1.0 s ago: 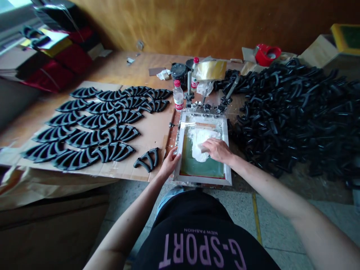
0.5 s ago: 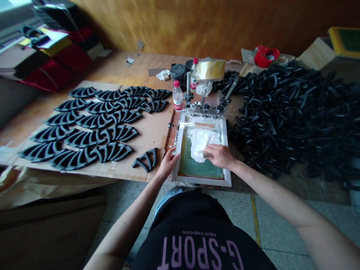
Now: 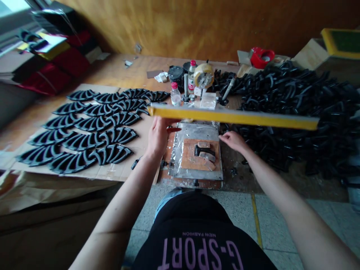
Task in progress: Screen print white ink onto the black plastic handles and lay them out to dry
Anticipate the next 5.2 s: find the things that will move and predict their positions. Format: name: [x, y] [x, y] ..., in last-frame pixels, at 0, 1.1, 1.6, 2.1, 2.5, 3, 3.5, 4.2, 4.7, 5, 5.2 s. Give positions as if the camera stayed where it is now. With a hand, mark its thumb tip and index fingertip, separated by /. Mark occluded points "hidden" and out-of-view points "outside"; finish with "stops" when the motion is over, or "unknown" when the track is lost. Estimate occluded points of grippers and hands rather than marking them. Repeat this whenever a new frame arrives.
screen printing frame with yellow edge: [222, 118] [228, 106] [225, 103] [200, 149] [201, 149] [202, 150] [230, 106] [233, 104] [233, 104] [226, 122] [208, 147]
small ink-covered squeegee: [209, 100] hidden hidden [204, 131] [206, 157] [202, 129] hidden hidden hidden [207, 103] [207, 103]
black plastic handle: [204, 151] [135, 165] [134, 166] [134, 168] [134, 168] [134, 168] [134, 168] hidden hidden hidden hidden
black plastic handle: hidden [238, 148] [202, 152] hidden hidden hidden [203, 151] [123, 179] [126, 173] stops
black plastic handle: hidden hidden hidden hidden hidden hidden hidden [237, 163] [200, 153] [204, 151] [204, 151]
left hand: [158, 107]/[172, 108] [144, 165]/[143, 174] [157, 102]/[173, 103] [179, 159]/[173, 150] [178, 159]/[176, 153] [175, 155]/[174, 148] [159, 107]/[171, 106] [133, 170]/[140, 175] [152, 144]/[155, 151] [160, 111]/[177, 114] [168, 138]/[177, 139]
right hand: [219, 136]/[223, 138] [236, 152]/[234, 149] [202, 150]/[205, 149] [202, 133]/[204, 122] [207, 156]/[206, 159] [202, 133]/[201, 122] [210, 151]/[213, 151] [241, 158]/[235, 157] [201, 153]/[203, 153] [212, 145]/[212, 148] [231, 129]/[227, 129]

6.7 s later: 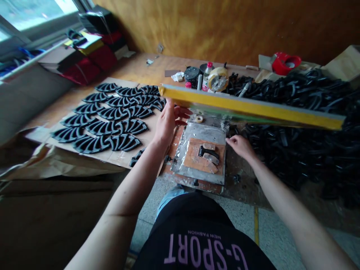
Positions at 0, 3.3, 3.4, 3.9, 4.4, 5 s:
black plastic handle: [208, 152] [193, 155] [193, 156] [200, 154] [190, 155] [185, 160]
white wiping tissue: hidden [259, 128] [247, 142] [212, 157] [204, 157] [189, 153]
left hand: [168, 98]/[185, 104] [194, 161]/[188, 165] [194, 162]/[186, 165] [209, 159]/[206, 159] [193, 160]/[194, 160] [185, 166]/[186, 163]
right hand: [227, 140]/[230, 142] [260, 126]/[257, 126] [257, 134]/[255, 134] [213, 155]/[211, 152] [209, 161]/[202, 158] [193, 157]/[184, 152]

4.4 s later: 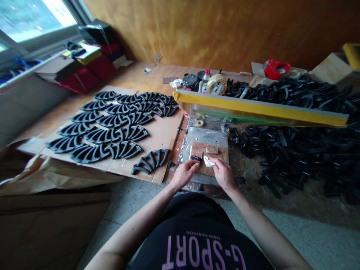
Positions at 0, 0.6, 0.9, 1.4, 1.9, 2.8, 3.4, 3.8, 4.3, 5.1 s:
black plastic handle: [195, 160] [189, 165] [190, 165] [190, 164] [204, 165] hidden hidden hidden hidden hidden
white wiping tissue: [209, 161] [193, 158] [195, 161] [197, 164] [227, 164] [229, 164] [214, 157] [214, 155] [219, 139] [221, 132]
left hand: [199, 165]/[199, 165] [190, 171]/[190, 168] [190, 171]/[190, 169] [190, 172]/[190, 170] [201, 172]/[202, 169] [227, 158]/[225, 162] [213, 149]/[212, 150] [214, 145]/[212, 149] [219, 129]/[217, 131] [220, 122]/[220, 124]
right hand: [214, 164]/[207, 162] [197, 162]/[188, 157] [201, 168]/[192, 162] [201, 168]/[192, 164] [232, 159]/[229, 155] [232, 161]/[231, 156] [216, 150]/[213, 146] [214, 148]/[213, 147] [220, 130]/[219, 130] [222, 122]/[221, 123]

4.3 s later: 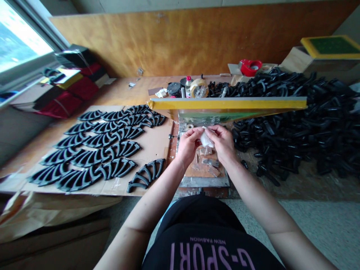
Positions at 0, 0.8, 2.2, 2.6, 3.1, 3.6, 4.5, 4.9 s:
white wiping tissue: [206, 139] [206, 132] [207, 132] [207, 131] [206, 132] [208, 137] hidden hidden
left hand: [203, 129]/[203, 131] [203, 123]/[204, 124] [204, 122]/[205, 124] [203, 121]/[204, 124] [203, 123]/[203, 125] [205, 130]/[205, 131] [186, 156]/[183, 158] [172, 138]/[170, 139]
right hand: [205, 130]/[205, 130] [205, 122]/[205, 123] [206, 121]/[206, 123] [206, 121]/[206, 122] [205, 122]/[204, 123] [205, 132]/[205, 129] unknown

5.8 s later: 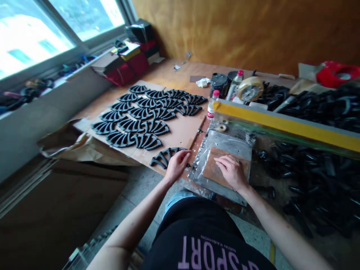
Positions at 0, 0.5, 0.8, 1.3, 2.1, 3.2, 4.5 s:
screen printing frame with yellow edge: [278, 127] [278, 127] [278, 127] [278, 127] [278, 127] [233, 164] [225, 166]
small ink-covered squeegee: [248, 114] [248, 114] [248, 114] [248, 114] [248, 114] [248, 114] [235, 138]
fanned bunch of black handles: [165, 157] [163, 157] [162, 155] [161, 153] [176, 118] [182, 123] [182, 123]
left hand: [188, 150]/[191, 148] [167, 167]/[164, 161] [170, 166]/[168, 157] [167, 164]/[168, 158] [180, 126]/[181, 124] [201, 144]/[205, 146] [201, 155]/[200, 149]
right hand: [218, 162]/[213, 160] [173, 162]/[171, 161] [172, 162]/[169, 159] [171, 161]/[168, 159] [183, 126]/[182, 124] unknown

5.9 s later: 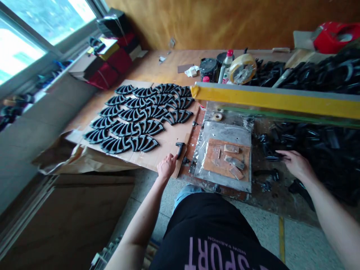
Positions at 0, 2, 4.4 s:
screen printing frame with yellow edge: [270, 103] [234, 152] [231, 106]
left hand: [177, 156]/[174, 158] [200, 142]/[204, 141] unknown
right hand: [281, 157]/[275, 154] [279, 143]/[278, 134] [310, 191]/[303, 183]

